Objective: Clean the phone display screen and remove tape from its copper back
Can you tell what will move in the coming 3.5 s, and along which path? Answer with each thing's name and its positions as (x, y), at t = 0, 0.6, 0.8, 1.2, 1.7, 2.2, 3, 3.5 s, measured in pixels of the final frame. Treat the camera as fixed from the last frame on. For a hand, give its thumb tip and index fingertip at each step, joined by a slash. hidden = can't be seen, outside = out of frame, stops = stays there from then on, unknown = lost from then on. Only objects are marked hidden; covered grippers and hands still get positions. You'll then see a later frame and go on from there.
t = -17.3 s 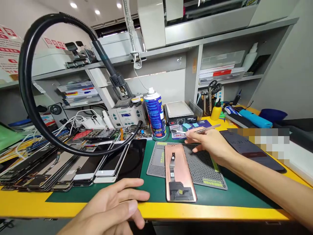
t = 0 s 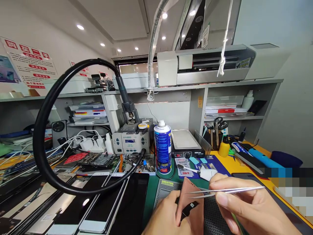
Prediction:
copper-backed phone display: (191, 212) (189, 224) stops
metal tweezers: hidden (221, 192) (222, 193) (217, 192) (251, 136) hidden hidden hidden
left hand: (193, 220)/(192, 200) (183, 195)/(186, 202) (177, 190)/(185, 199) unknown

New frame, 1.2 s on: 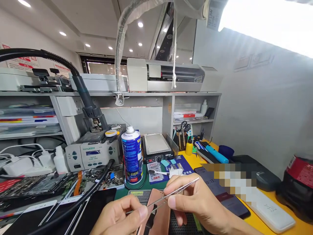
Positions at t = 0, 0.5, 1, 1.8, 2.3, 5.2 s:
metal tweezers: (175, 192) (202, 137) hidden hidden hidden hidden
right hand: (169, 204)/(167, 197) (188, 135)/(186, 137) (177, 126)/(179, 124) (178, 126)/(180, 124) (176, 129)/(177, 127) unknown

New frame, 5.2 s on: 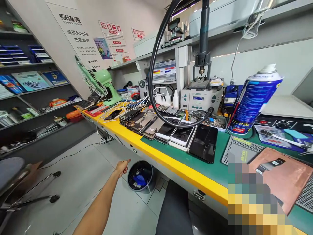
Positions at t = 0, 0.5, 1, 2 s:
copper-backed phone display: (274, 180) (274, 180) (274, 180) (293, 167)

